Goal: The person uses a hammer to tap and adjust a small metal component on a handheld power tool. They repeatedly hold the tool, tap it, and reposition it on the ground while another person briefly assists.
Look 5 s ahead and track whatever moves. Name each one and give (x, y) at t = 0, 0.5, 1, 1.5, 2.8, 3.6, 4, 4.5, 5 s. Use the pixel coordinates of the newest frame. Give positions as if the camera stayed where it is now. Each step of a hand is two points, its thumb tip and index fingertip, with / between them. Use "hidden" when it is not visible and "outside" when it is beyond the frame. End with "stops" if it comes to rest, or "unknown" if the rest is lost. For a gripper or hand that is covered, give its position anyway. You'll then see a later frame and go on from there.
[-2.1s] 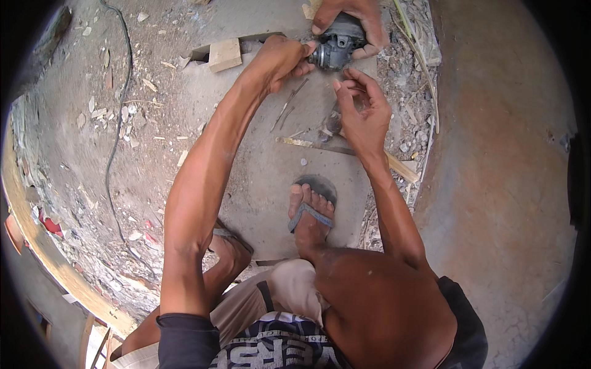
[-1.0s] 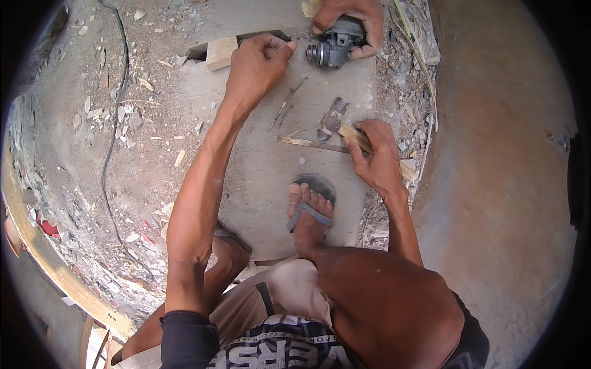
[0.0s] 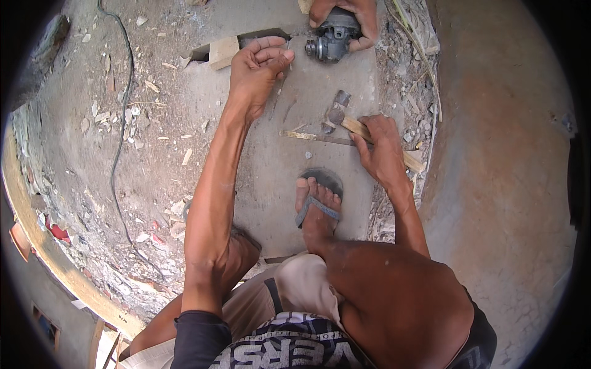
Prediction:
wooden-handled hammer: (358, 128) (366, 129) (374, 101) (365, 80) (336, 71) (339, 77) (341, 90) (330, 74) (341, 77)
long metal nail: (287, 57) (305, 37) (313, 33) (315, 32) (311, 41) stops
left hand: (290, 51)/(289, 48) (300, 33)/(303, 30) (304, 35)/(311, 29) (308, 37)/(310, 31) (302, 49)/(308, 40) (300, 46)/(306, 37) stops
right hand: (359, 137)/(363, 121) (363, 142)/(370, 131) (380, 126)/(375, 113) (385, 104)/(372, 91) (346, 81)/(361, 84) (349, 83)/(369, 90) (349, 89)/(369, 96) (349, 84)/(363, 85) (349, 85)/(370, 93)

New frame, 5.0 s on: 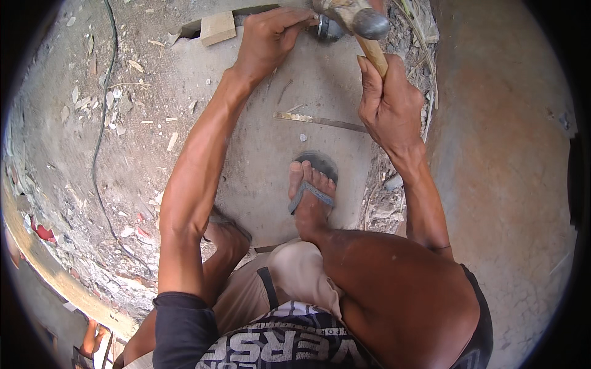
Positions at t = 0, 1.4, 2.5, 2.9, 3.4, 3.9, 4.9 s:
wooden-handled hammer: (371, 48) (375, 49) (384, 42) (387, 40) (370, 26) (352, 16) (353, 22)
long metal nail: (315, 18) (316, 16) (310, 8) (305, 5) (312, 8) stops
left hand: (299, 23)/(306, 15) (302, 22)/(312, 14) (305, 14)/(309, 9) (303, 11)/(305, 4) (305, 13)/(311, 5) (301, 14)/(310, 6) (299, 15)/(308, 6)
right hand: (357, 65)/(377, 75) (356, 62)/(376, 73) (375, 61)/(383, 75) (378, 61)/(385, 77) (365, 45)/(379, 59) (356, 34)/(371, 42) (356, 38)/(371, 43)

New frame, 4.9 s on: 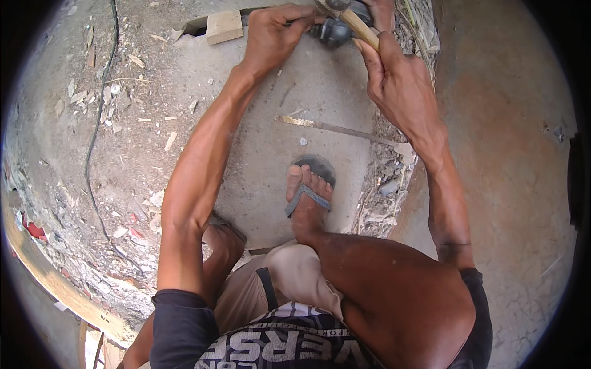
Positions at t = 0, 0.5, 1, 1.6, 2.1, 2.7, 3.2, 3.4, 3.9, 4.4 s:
wooden-handled hammer: (361, 30) (377, 21) (373, 27) (396, 32) (356, 25) (365, 32) (375, 24) (359, 31) (386, 31) (385, 33)
right hand: (363, 46)/(376, 51) (367, 40)/(378, 34) (363, 42)/(377, 50) (376, 39)/(388, 49) (360, 46)/(375, 48) (360, 48)/(378, 55) (365, 40)/(380, 45) (362, 50)/(375, 50) (377, 50)/(388, 63) (379, 52)/(389, 69)

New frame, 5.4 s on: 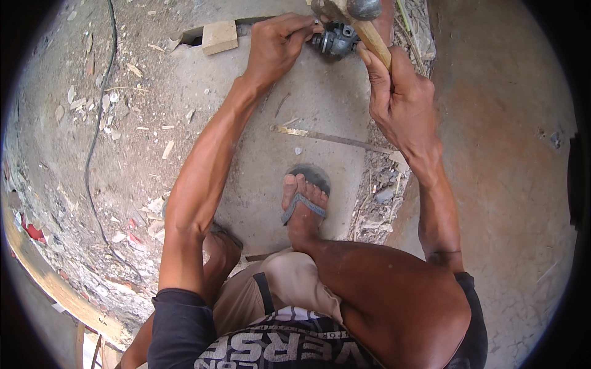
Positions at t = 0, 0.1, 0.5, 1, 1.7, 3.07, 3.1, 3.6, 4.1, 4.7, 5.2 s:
wooden-handled hammer: (371, 39) (369, 42) (382, 38) (394, 84) hidden (379, 128) stops
corded angle grinder: (338, 38) (338, 38) (338, 38) (338, 38) (338, 38) (367, 49) (369, 55) (303, 91) (245, 110) (252, 107) (251, 108)
long metal nail: (318, 24) (317, 25) (318, 24) (305, 18) (285, 51) (278, 83) (278, 83) hidden hidden hidden hidden
left hand: (307, 28)/(316, 21) (307, 28)/(316, 22) (309, 28)/(320, 23) (304, 23)/(306, 21) (291, 57)/(292, 41) (344, 22)/(374, 28) (346, 26)/(373, 31) (276, 121)/(266, 86) (267, 135)/(222, 129) (278, 111)/(233, 77) (272, 111)/(237, 78)
right hand: (368, 58)/(378, 65) (366, 62)/(377, 72) (377, 53)/(384, 68) (390, 99)/(394, 102) (352, 91)/(359, 66) (376, 108)/(368, 94) (380, 119)/(371, 101) (388, 92)/(370, 66) (255, 94)/(267, 44) (267, 76)/(257, 59) (280, 97)/(277, 70)

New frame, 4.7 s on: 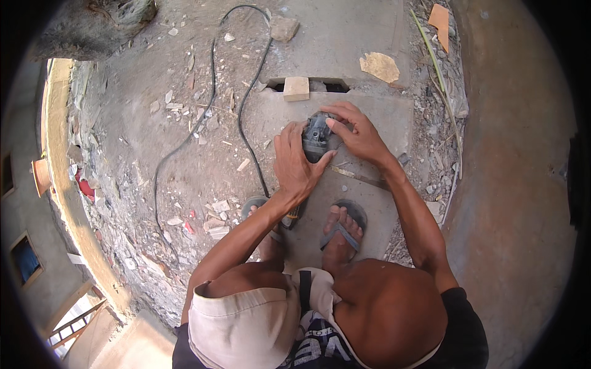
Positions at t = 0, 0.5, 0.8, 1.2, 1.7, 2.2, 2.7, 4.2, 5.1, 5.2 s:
right hand: (328, 126)/(322, 111) (336, 144)/(336, 122) (331, 138)/(335, 121) (333, 135)/(337, 127) (337, 124)/(337, 132) (340, 119)/(338, 131) (341, 115)/(338, 132) (323, 133)/(309, 119) (331, 132)/(332, 140) (330, 135)/(335, 144)

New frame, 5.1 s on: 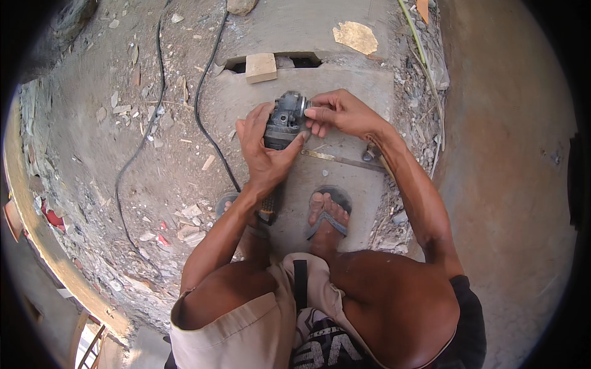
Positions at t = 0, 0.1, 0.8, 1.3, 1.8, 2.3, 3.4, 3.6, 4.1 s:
small wooden block: (260, 67) (260, 67) (260, 67) (260, 67) (259, 70) (315, 107) stops
left hand: (300, 137)/(277, 106) (300, 137)/(276, 107) (297, 133)/(271, 107) (295, 127)/(271, 103) (296, 127)/(273, 106) (283, 122)/(267, 103) (291, 123)/(271, 104) stops
right hand: (305, 113)/(307, 122) (304, 116)/(310, 125) (306, 113)/(313, 116) (305, 115)/(315, 120) (262, 77)/(252, 55) (319, 108)/(323, 97) (314, 119)/(321, 96) (310, 126)/(318, 96) (317, 128)/(319, 96)

